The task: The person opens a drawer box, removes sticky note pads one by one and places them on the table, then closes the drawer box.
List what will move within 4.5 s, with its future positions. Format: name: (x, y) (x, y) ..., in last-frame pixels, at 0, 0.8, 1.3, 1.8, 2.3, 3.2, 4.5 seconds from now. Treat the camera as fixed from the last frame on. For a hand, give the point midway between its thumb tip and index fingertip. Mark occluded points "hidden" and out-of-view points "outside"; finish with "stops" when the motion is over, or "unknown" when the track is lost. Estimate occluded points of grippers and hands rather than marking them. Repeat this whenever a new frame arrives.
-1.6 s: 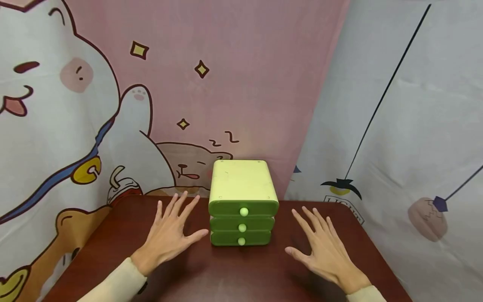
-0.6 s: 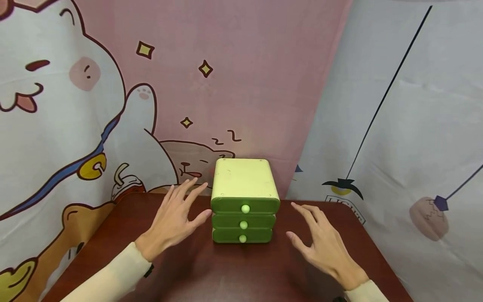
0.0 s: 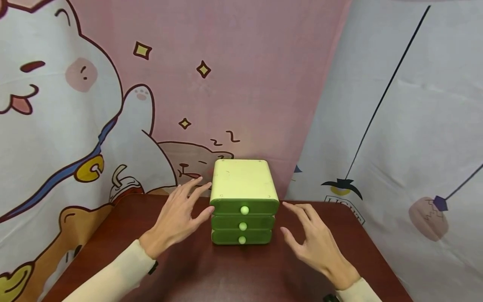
left hand: (217, 197) (225, 194) (232, 192) (235, 187) (238, 183) (240, 179) unknown
right hand: (289, 217) (276, 216) (271, 215) (263, 215) (254, 216) (247, 214) (247, 214)

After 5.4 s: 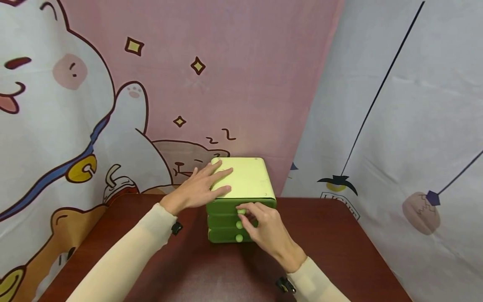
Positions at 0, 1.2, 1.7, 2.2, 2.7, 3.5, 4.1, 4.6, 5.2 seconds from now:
green plastic drawer with round knob: (236, 206) (239, 213) (241, 215) (241, 218) (240, 220) (241, 224) (242, 228) (242, 233) (242, 233)
right hand: (244, 214) (245, 225) (247, 229) (245, 231) (245, 233) (245, 240) (246, 244) (247, 250) (248, 256)

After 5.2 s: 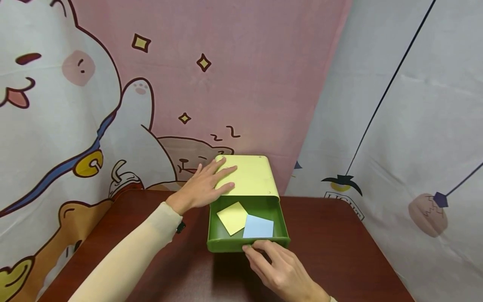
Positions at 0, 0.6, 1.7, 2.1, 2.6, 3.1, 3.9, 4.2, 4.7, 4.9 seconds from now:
green plastic drawer with round knob: (246, 230) (245, 231) (240, 238) stops
blue sticky note pad: (258, 227) (258, 227) (258, 227) (258, 227) (258, 227) (258, 227) (258, 227) (258, 227) (258, 227) (250, 233)
right hand: (251, 253) (253, 259) (258, 261) (259, 254) (262, 237) (262, 222) (251, 223) (249, 226) (252, 236) (255, 238)

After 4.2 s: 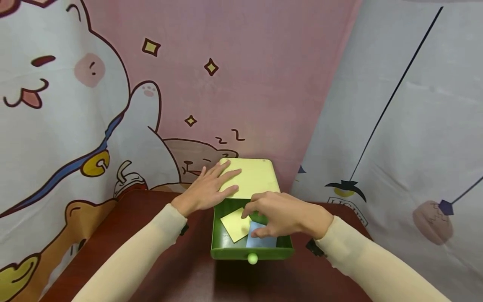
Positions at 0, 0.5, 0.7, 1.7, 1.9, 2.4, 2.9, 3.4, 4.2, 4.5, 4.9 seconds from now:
blue sticky note pad: (260, 239) (260, 239) (257, 234) (256, 237) (255, 236) (256, 237) (256, 234) (256, 230) (258, 227) (258, 225) (262, 218)
right hand: (253, 229) (256, 239) (259, 241) (260, 239) (258, 238) (254, 232) (256, 234) (256, 234) (256, 230) (256, 229) (258, 222)

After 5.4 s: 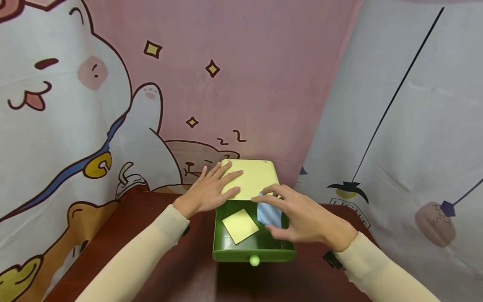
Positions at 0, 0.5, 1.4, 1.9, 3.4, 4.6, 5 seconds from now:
blue sticky note pad: (269, 213) (279, 209) (298, 202) (306, 201) (313, 210) (314, 216) (313, 216)
right hand: (266, 215) (279, 214) (297, 202) (305, 201) (315, 209) (320, 215) (319, 217)

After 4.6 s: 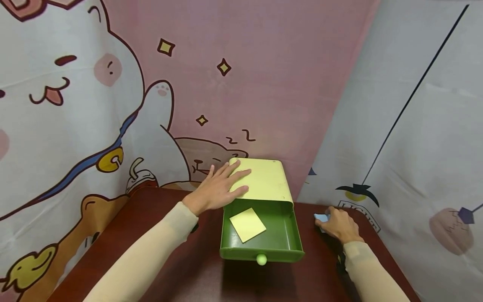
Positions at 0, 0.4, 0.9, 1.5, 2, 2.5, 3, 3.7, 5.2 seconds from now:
right hand: (328, 217) (327, 219) (327, 218) (328, 216) (331, 214) (330, 209) (324, 202) (308, 191) (275, 201)

